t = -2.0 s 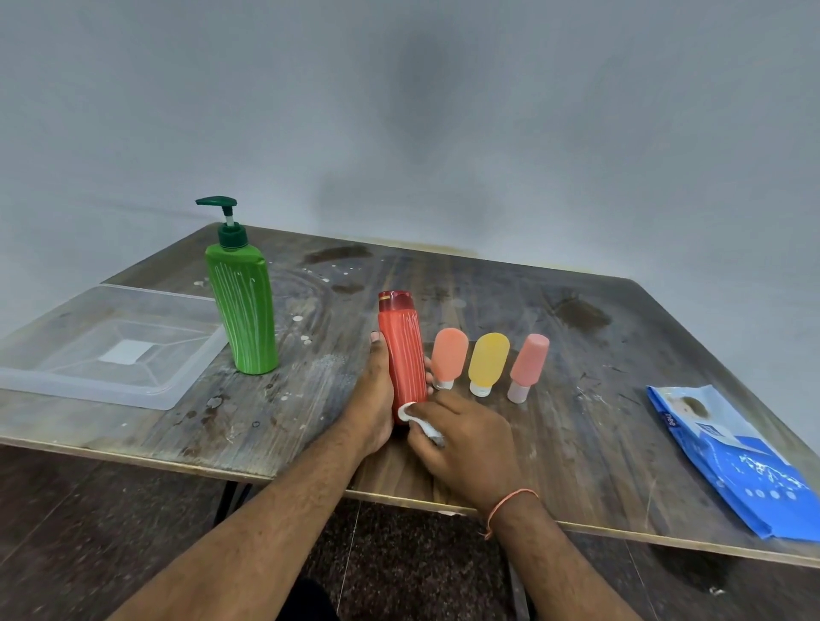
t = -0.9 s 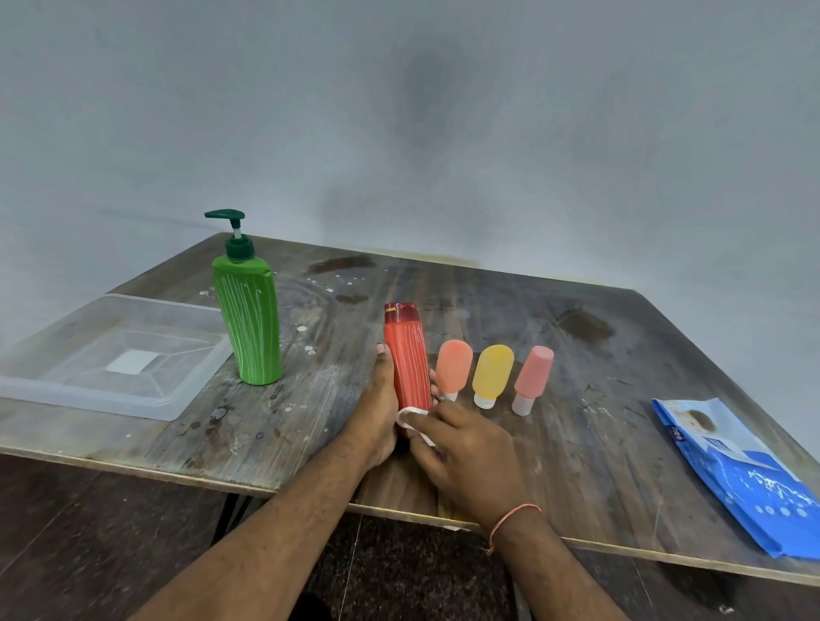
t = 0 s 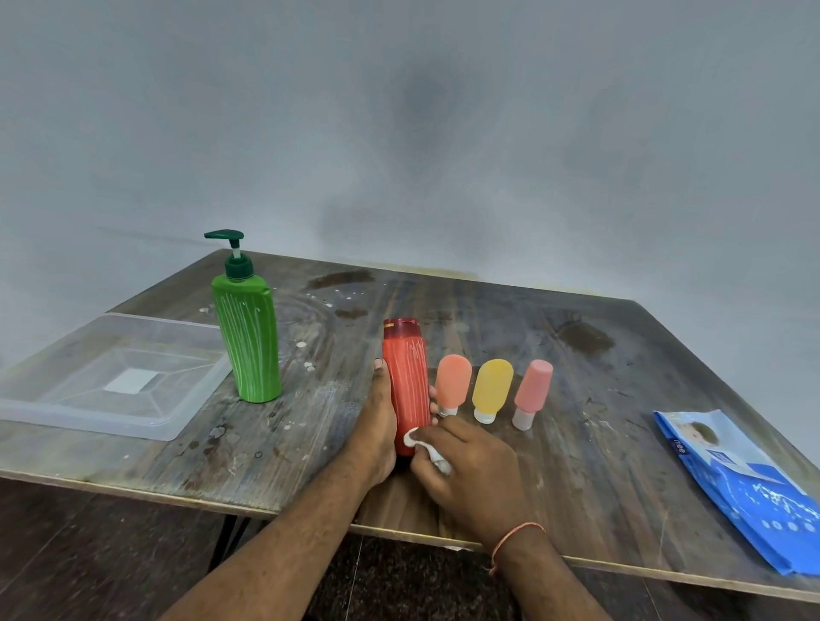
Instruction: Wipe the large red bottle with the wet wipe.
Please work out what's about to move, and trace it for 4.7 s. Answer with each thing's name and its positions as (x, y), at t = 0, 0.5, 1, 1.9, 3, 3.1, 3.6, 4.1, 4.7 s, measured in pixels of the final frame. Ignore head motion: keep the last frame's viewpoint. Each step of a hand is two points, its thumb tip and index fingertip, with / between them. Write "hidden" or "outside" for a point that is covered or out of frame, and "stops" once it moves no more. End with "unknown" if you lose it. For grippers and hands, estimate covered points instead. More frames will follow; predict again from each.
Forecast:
white wet wipe: (424, 446) (420, 441) (434, 444) (436, 436) (438, 430) (443, 432) (443, 427) (431, 439) (427, 431)
right hand: (421, 447)/(410, 436) (423, 446)/(412, 430) (431, 442)/(424, 431) (436, 436)/(429, 419) (439, 432)/(432, 415) (441, 432)/(435, 420) (442, 427)/(436, 412) (432, 438)/(422, 425) (431, 434)/(423, 418)

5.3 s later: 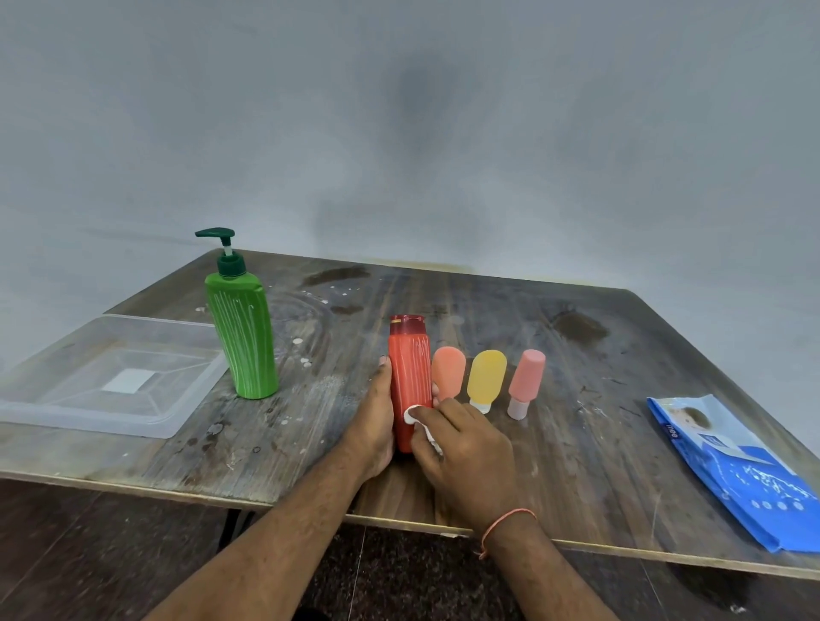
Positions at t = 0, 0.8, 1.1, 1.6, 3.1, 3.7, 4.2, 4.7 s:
white wet wipe: (420, 424) (407, 409) (408, 405) (413, 409) (416, 402) (426, 404) (429, 408) (437, 406)
right hand: (424, 424)/(416, 411) (415, 428)/(407, 411) (417, 424)/(408, 405) (423, 424)/(415, 407) (426, 421)/(418, 399) (435, 416)/(429, 396) (436, 415)/(430, 400) (440, 411)/(435, 392)

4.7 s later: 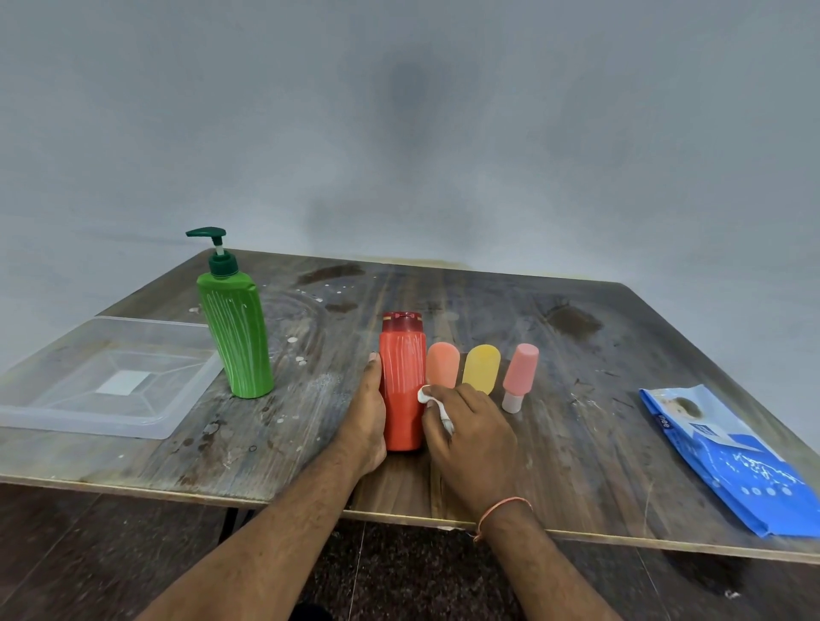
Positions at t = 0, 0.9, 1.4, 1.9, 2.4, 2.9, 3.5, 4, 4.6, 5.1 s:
white wet wipe: (432, 401) (418, 399) (421, 394) (410, 399) (413, 392) (409, 394) (410, 390) (417, 387) (416, 390) (419, 382)
right hand: (435, 406)/(430, 387) (427, 411)/(420, 393) (429, 408)/(423, 389) (419, 416)/(412, 397) (422, 411)/(417, 388) (419, 415)/(408, 391) (417, 413)/(403, 384) (427, 412)/(415, 382) stops

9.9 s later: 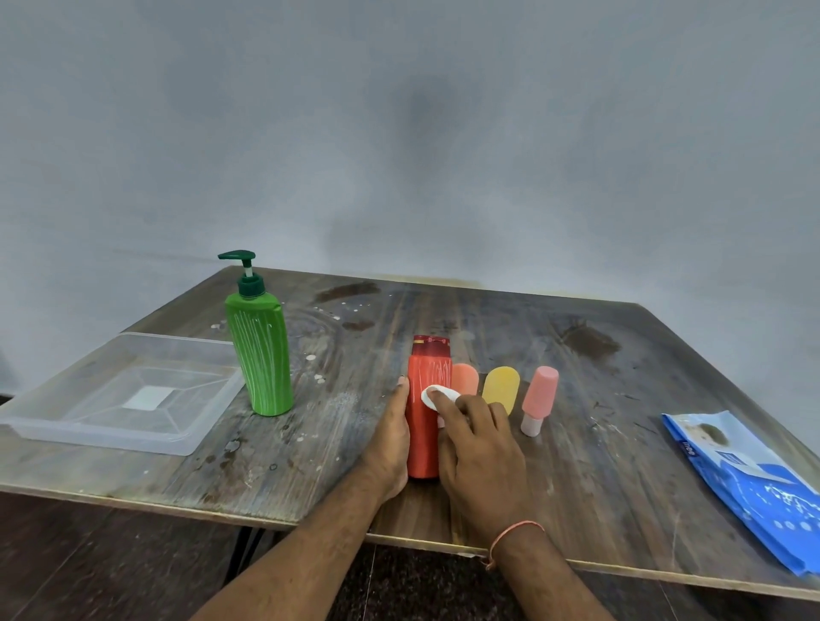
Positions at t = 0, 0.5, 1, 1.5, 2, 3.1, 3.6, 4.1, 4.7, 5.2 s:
right hand: (449, 429)/(439, 397) (452, 430)/(442, 402) (441, 434)/(429, 402) (449, 429)/(438, 393) (445, 428)/(437, 400) (444, 423)/(436, 384) (441, 420)/(429, 384) (443, 415)/(436, 381) (442, 407)/(436, 391) (451, 399)/(448, 385)

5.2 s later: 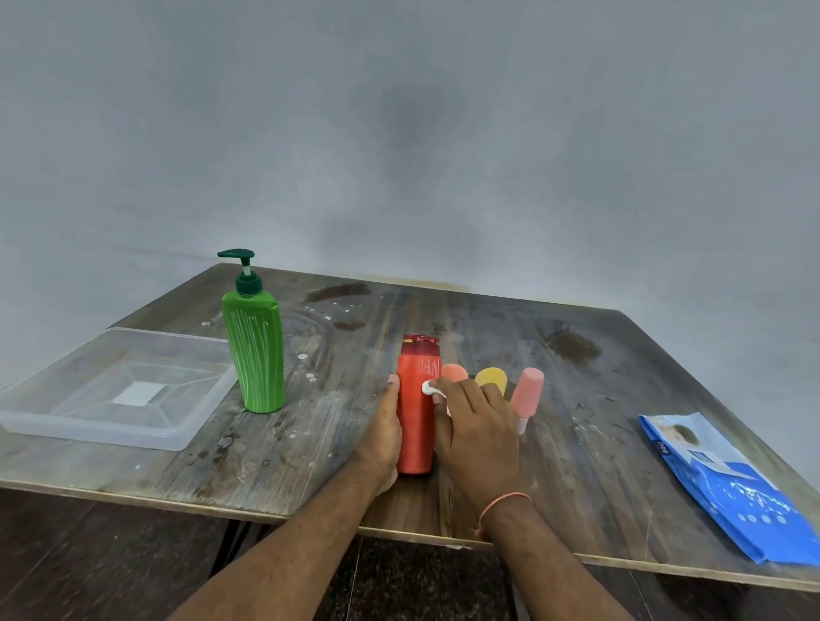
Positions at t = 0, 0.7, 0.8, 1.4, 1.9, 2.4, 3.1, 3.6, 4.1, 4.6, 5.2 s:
white wet wipe: (433, 389) (441, 390) (438, 386) (447, 386) (443, 377) (440, 383) (440, 373) (443, 379) (434, 372) (420, 371) (419, 365)
left hand: (394, 381)/(436, 388) (394, 378)/(437, 391) (394, 379)/(437, 390) (396, 376)/(440, 393) (394, 376)/(444, 392) (397, 375)/(446, 390) (399, 375)/(450, 397) (398, 375)/(448, 389) (399, 379)/(448, 389) (397, 383)/(442, 390) (389, 376)/(442, 394)
right hand: (442, 398)/(439, 385) (450, 400)/(447, 385) (448, 396)/(445, 380) (453, 394)/(451, 378) (449, 384)/(446, 371) (447, 389)/(444, 375) (447, 379)/(445, 365) (447, 382)/(446, 369) (441, 373)/(437, 364) (430, 382)/(422, 372) (429, 371)/(423, 364)

